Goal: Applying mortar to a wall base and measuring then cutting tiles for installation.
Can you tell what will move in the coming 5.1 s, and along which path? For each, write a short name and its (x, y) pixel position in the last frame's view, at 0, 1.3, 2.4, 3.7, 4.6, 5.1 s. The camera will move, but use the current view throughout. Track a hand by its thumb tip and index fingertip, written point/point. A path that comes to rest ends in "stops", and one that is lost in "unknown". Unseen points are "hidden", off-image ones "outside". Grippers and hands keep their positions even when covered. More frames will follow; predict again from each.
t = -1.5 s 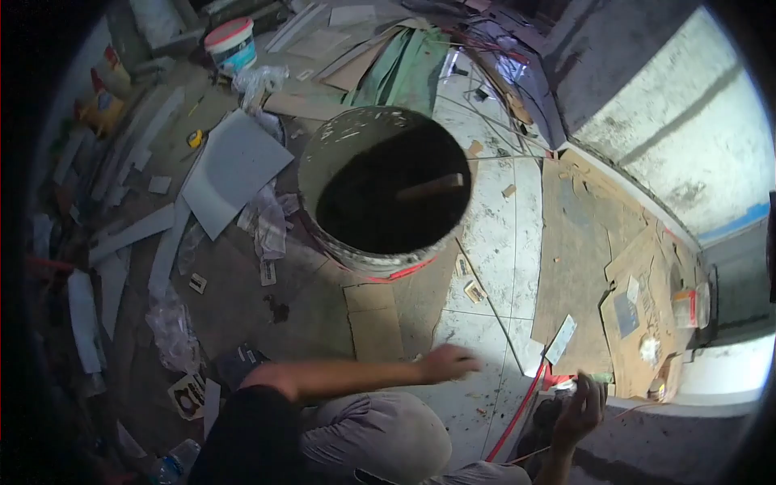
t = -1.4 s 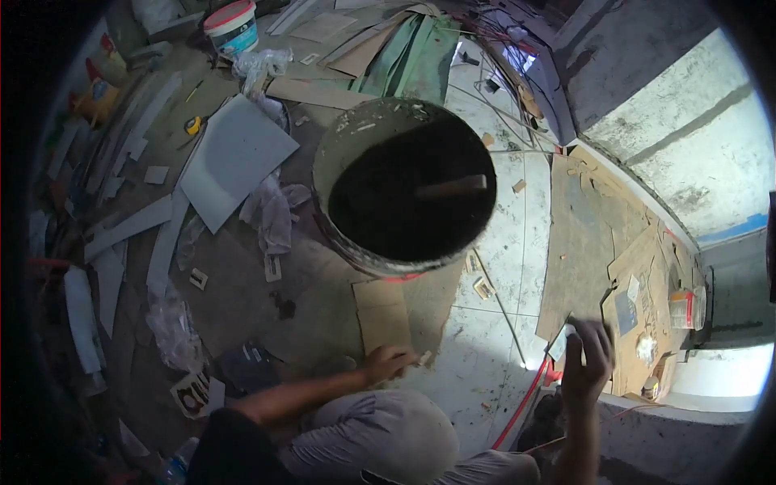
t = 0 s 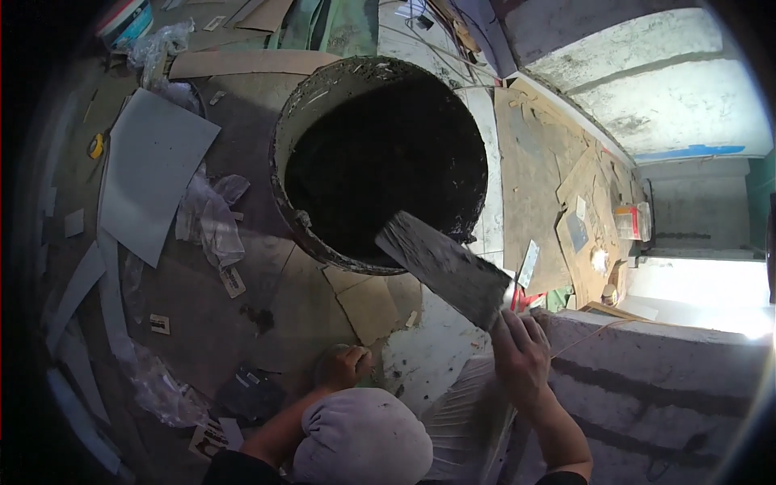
mortar trowel with wooden handle: (467, 285) (462, 209) (575, 385) (505, 430) (513, 405) (496, 419)
left hand: (370, 358)/(366, 355) (368, 356)/(365, 354) (375, 335)/(369, 334) (520, 308)/(525, 304) (514, 314)/(525, 307) (500, 300)/(507, 297)
right hand: (502, 338)/(498, 317) (530, 257)/(497, 265) (554, 413)/(553, 411) (507, 437)/(498, 444) (517, 409)/(505, 411) (512, 446)/(501, 445)

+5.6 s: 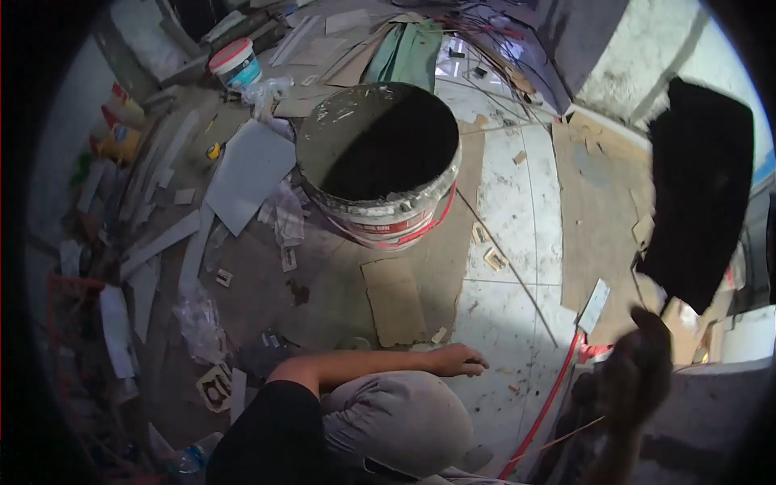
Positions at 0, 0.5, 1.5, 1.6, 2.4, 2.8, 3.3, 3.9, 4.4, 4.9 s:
mortar trowel with wooden handle: (685, 236) (411, 167) (505, 230) stops
long skirting tile strip: hidden hidden (553, 427) (553, 425) (554, 425) (560, 425) (563, 424) (570, 429) (574, 428) (576, 426)
left hand: (481, 371)/(486, 365) (470, 354)/(471, 345) (576, 358)/(577, 352) (575, 354)/(577, 347) (574, 349)/(571, 346) (575, 352)/(574, 352) (579, 349)/(575, 349) (588, 350)/(584, 354) (591, 372)/(589, 356) (598, 374)/(596, 355)
right hand: (618, 351)/(620, 330) (451, 214)/(453, 215) outside outside outside outside outside outside outside outside

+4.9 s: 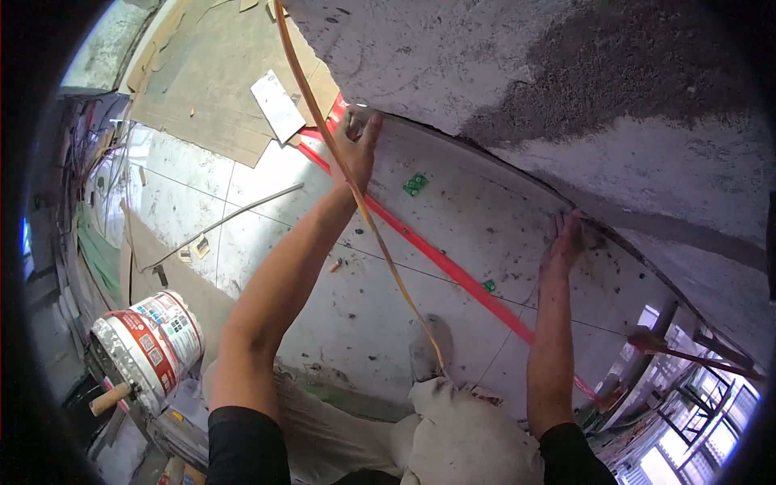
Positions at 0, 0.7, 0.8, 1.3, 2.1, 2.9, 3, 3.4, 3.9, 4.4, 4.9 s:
left hand: (377, 118)/(357, 106) (357, 115)/(360, 112) (353, 111)/(351, 105) (356, 113)/(336, 107) (355, 115)/(337, 109) (346, 117)/(338, 109) (347, 122)/(344, 113) (292, 213)/(296, 210) (297, 358)/(306, 357) (404, 362)/(407, 366) (298, 107)/(264, 111)
right hand: (577, 216)/(577, 215) (519, 204)/(529, 206) (533, 192)/(530, 193) (528, 184)/(534, 193) (537, 191)/(543, 194) (538, 201)/(534, 195) (537, 207)/(531, 196) (521, 228)/(525, 220) (406, 202)/(407, 176) (420, 236)/(411, 222) (495, 243)/(498, 243)

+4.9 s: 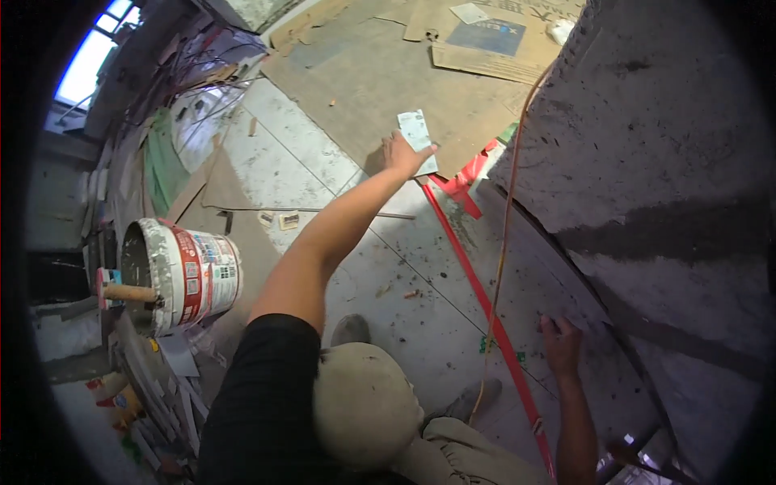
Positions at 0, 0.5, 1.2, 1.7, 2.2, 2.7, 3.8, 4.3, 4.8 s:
small white rectangular tile piece: (418, 142) (411, 157) (421, 189) (481, 211) (479, 200) (485, 205) (485, 203) (482, 203) (505, 280)
left hand: (430, 152)/(399, 140) (414, 173)/(407, 180) (428, 208)/(424, 211) (480, 227)/(475, 225) (479, 217)/(475, 207) (487, 219)/(484, 208) (487, 223)/(489, 210) (484, 218)/(489, 204) (489, 274)/(504, 273)
right hand: (545, 320)/(545, 321) (495, 299)/(505, 283) (443, 266)/(452, 246) (476, 284)/(483, 272) (479, 284)/(483, 279) (480, 284)/(483, 279) (512, 247)/(513, 243) (519, 241)/(522, 234) (501, 290)/(510, 284)

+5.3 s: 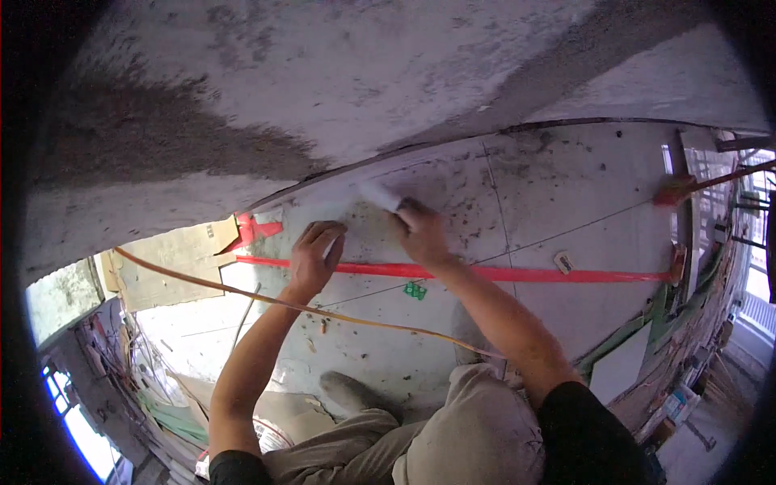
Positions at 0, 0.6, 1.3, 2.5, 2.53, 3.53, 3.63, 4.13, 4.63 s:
small white rectangular tile piece: (381, 198) (547, 158) (513, 144) (512, 141) (512, 140) (508, 139) (506, 139) (576, 208) (641, 236)
left hand: (340, 239)/(341, 228) (330, 249)/(330, 238) (328, 246)/(327, 233) (327, 242)/(323, 234) (327, 242)/(323, 234) (326, 245)/(321, 236) (327, 244)/(321, 235) (263, 230)/(260, 224) (246, 215)/(245, 208)
right hand: (390, 214)/(394, 209) (510, 172)/(514, 170) (472, 167)/(480, 160) (472, 166)/(478, 157) (471, 166)/(478, 158) (470, 168)/(477, 160) (469, 167)/(477, 159) (513, 196)/(508, 195) (449, 183)/(449, 173)

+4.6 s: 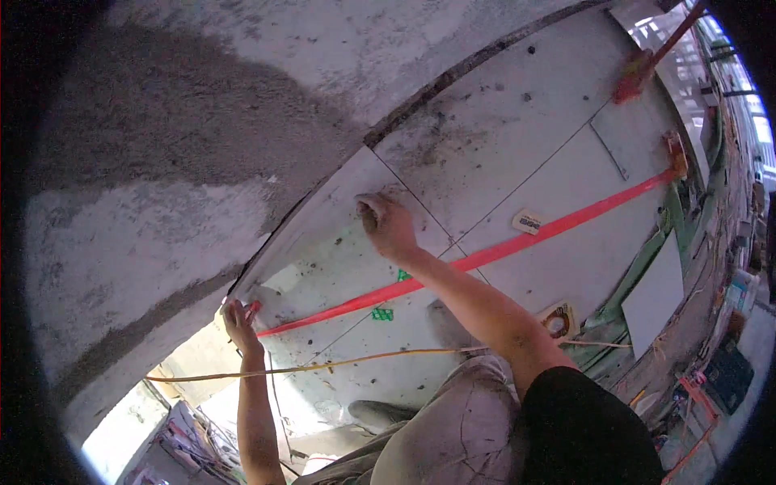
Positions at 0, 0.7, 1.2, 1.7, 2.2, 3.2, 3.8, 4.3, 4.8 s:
small white rectangular tile piece: (615, 144) (615, 144) (615, 144) (615, 144) (587, 161) (486, 221) outside hidden hidden
left hand: (234, 304)/(232, 297) (235, 302)/(232, 296) (233, 321)/(233, 314) (243, 331)/(239, 324) (254, 339)/(256, 340) (290, 379)/(291, 373) outside unknown
right hand: (364, 206)/(362, 196) (357, 218)/(355, 208) (367, 217)/(366, 209) (398, 213)/(401, 207) (589, 146)/(593, 134) (524, 225)/(525, 202) outside/(436, 430) unknown

